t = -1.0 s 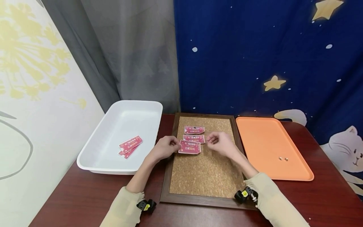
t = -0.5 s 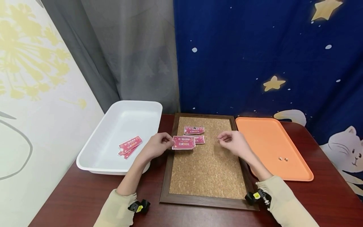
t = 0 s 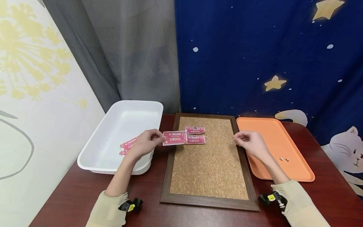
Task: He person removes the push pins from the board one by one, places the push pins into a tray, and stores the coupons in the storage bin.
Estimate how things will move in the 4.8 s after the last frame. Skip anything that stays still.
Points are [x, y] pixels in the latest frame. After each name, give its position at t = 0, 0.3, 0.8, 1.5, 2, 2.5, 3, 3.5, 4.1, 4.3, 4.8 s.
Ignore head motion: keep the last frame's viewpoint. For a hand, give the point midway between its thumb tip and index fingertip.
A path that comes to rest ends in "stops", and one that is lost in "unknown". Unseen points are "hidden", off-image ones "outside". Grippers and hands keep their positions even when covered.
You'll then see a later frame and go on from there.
pink coupon: [174, 138] [166, 135] [152, 134] [141, 135] [134, 137] [131, 140] stops
metal push pin: [234, 137] [245, 138] [264, 141] [277, 148] [283, 151] stops
left hand: [160, 140] [151, 138] [138, 137] [128, 138] [121, 141] [117, 144] [113, 141] [121, 134] [141, 130] [148, 130] [162, 130]
right hand: [232, 139] [243, 139] [262, 141] [277, 149] [283, 152] [283, 153] [284, 153] [286, 147] [273, 138] [267, 136] [249, 133]

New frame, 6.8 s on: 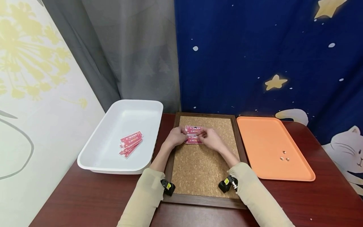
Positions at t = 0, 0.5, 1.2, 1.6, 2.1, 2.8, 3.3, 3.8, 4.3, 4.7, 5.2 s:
pink coupon: [193, 140] [193, 140] [192, 140] [192, 140] [192, 140] [195, 140] [195, 140] [194, 139] [189, 137] [180, 135] [166, 132]
metal push pin: [194, 137] [194, 137] [194, 137] [193, 137] [193, 137] [197, 137] [202, 137] [208, 135] [218, 135] [230, 136] [250, 138]
left hand: [183, 137] [183, 137] [182, 138] [182, 138] [182, 138] [182, 138] [181, 140] [181, 138] [177, 136] [167, 135] [152, 133]
right hand: [195, 137] [193, 137] [194, 138] [193, 138] [192, 139] [196, 137] [200, 138] [205, 136] [215, 137] [227, 137] [248, 138]

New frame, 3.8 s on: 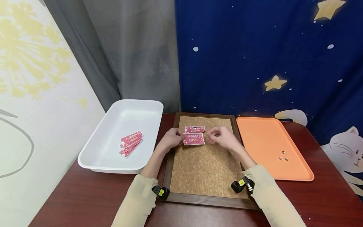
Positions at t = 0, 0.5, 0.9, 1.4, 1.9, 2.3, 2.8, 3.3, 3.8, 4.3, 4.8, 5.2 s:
pink coupon: [193, 139] [189, 137] [180, 135] [165, 132] [152, 133] [142, 137] [134, 141] [133, 143] stops
metal push pin: [208, 136] [217, 136] [229, 136] [250, 138] [268, 146] [275, 149] [277, 151] stops
left hand: [181, 138] [176, 136] [167, 135] [152, 133] [137, 135] [128, 139] [120, 143] [117, 144] [116, 141] [130, 136] [146, 135] [160, 132]
right hand: [205, 136] [215, 137] [227, 137] [247, 139] [267, 146] [274, 149] [278, 152] [277, 152] [281, 148] [277, 143] [258, 137] [241, 132]

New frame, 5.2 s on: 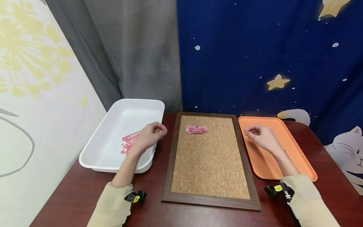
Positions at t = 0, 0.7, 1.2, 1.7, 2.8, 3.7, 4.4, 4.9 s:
left hand: [162, 132] [180, 131] [181, 131] [183, 129] [185, 131] stops
right hand: [243, 132] [216, 128] [202, 127] [199, 128] [196, 127] stops

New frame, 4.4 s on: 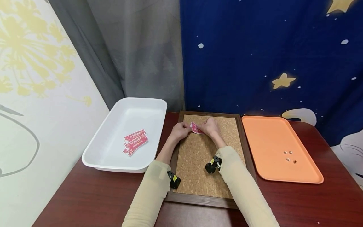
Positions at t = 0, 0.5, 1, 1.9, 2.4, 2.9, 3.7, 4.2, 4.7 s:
pink coupon: [196, 129] [196, 128] [196, 128] [200, 133] [198, 133] [191, 129] [166, 126] [152, 129] [144, 133]
metal push pin: [199, 127] [198, 127] [199, 127] [207, 132] [219, 131] [231, 132] [261, 139] [277, 146] [282, 152]
left hand: [188, 130] [187, 130] [187, 131] [186, 136] [186, 135] [178, 131] [150, 130] [136, 134] [129, 138]
right hand: [197, 128] [197, 128] [197, 128] [206, 132] [217, 131] [229, 132] [259, 137] [275, 144] [280, 151]

